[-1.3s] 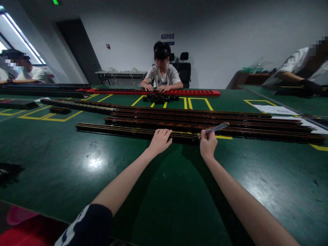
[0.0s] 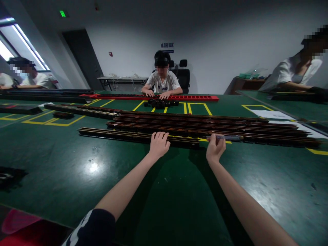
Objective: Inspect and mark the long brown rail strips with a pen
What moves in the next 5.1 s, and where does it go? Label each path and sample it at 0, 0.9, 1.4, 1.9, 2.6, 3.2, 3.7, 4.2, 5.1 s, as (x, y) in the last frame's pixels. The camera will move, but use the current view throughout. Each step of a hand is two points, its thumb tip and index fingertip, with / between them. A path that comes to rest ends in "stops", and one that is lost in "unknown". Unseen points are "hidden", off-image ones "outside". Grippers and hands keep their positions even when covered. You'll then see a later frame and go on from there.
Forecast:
gray marking pen: (224, 138) (190, 148) stops
long brown rail strip: (142, 137) (146, 138) (153, 140) (156, 140) (167, 140) (167, 141) (175, 142) (175, 142) (184, 144)
right hand: (214, 134)/(212, 137) (185, 143)/(186, 143) (195, 144)/(190, 141) (183, 144)/(187, 143) (194, 148)/(189, 142) (188, 145)/(187, 142) (194, 148)/(189, 143) (188, 144)/(188, 141) (190, 147)/(188, 143)

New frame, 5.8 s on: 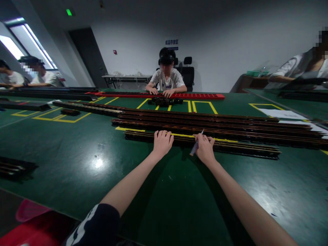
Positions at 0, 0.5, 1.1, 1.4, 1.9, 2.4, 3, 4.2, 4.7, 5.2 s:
long brown rail strip: (196, 143) (196, 143) (205, 145) stops
right hand: (199, 147)/(194, 142) (192, 143)/(192, 140) (198, 147)/(194, 141) (191, 144)/(192, 141) stops

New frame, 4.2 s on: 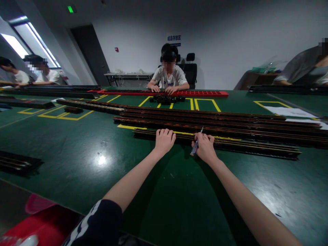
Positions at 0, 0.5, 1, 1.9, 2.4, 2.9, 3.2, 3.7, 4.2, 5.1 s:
long brown rail strip: (209, 143) (209, 143) (208, 143) (208, 143) (209, 144) (208, 144) (208, 144) (208, 144) (208, 143) (216, 143)
right hand: (194, 142)/(193, 140) (194, 142)/(193, 140) (194, 142)/(193, 139) (194, 142)/(193, 140) (194, 142)/(194, 140) (194, 142)/(194, 140) (194, 142)/(194, 139) (194, 142)/(194, 140) (194, 141)/(193, 139) (202, 143)/(198, 138)

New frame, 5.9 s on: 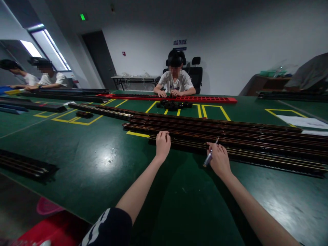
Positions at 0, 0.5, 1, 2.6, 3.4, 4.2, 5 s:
gray marking pen: (210, 155) (211, 155) (211, 156) (170, 131) (172, 131) (170, 131) (166, 128)
long brown rail strip: (225, 154) (218, 152) (214, 151) (203, 147) (203, 147) (203, 147) (204, 150)
left hand: (166, 135)/(170, 134) (146, 133)/(149, 138) (150, 133)/(150, 139) (129, 178)/(135, 180) (119, 215)/(115, 221) (146, 137)/(146, 142) (148, 133)/(151, 139)
right hand: (210, 152)/(206, 148) (211, 152)/(206, 148) (208, 151)/(208, 152) (161, 128)/(161, 134) (162, 129)/(162, 134) (160, 130)/(161, 133) (157, 128)/(160, 131)

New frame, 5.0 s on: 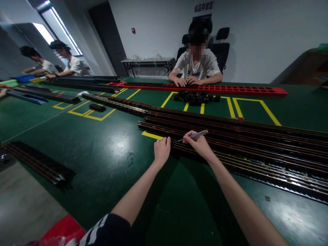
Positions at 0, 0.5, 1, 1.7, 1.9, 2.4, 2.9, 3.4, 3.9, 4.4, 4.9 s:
gray marking pen: (194, 136) (193, 138) (195, 136) (196, 137) (197, 137) (201, 137) (200, 136) (191, 134) (193, 135) (198, 137) (200, 136)
left hand: (168, 138)/(171, 145) (168, 138)/(170, 144) (168, 138)/(171, 146) (164, 137)/(168, 145) (164, 137)/(168, 144) (165, 139)/(170, 137) (173, 145)/(178, 141) (170, 145)/(172, 140) (174, 147)/(174, 139) stops
right hand: (182, 136)/(184, 139) (182, 137)/(182, 140) (184, 135)/(184, 139) (186, 136)/(186, 140) (187, 136)/(186, 140) (190, 133)/(190, 140) (190, 133)/(190, 139) (182, 131)/(182, 137) (183, 133)/(183, 138) (188, 134)/(187, 140) (190, 133)/(190, 140)

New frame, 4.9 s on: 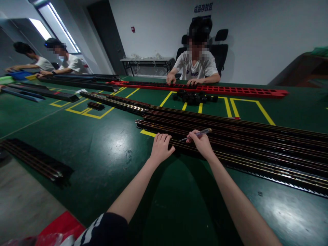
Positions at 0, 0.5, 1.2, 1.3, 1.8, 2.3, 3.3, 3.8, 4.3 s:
gray marking pen: (197, 135) (199, 134) (199, 134) (199, 134) (200, 135) (202, 136) stops
right hand: (188, 131)/(188, 138) (189, 131)/(190, 138) (190, 131)/(190, 138) (190, 131)/(190, 138) (190, 132)/(190, 138) (192, 132)/(192, 139) (196, 132)/(195, 140) stops

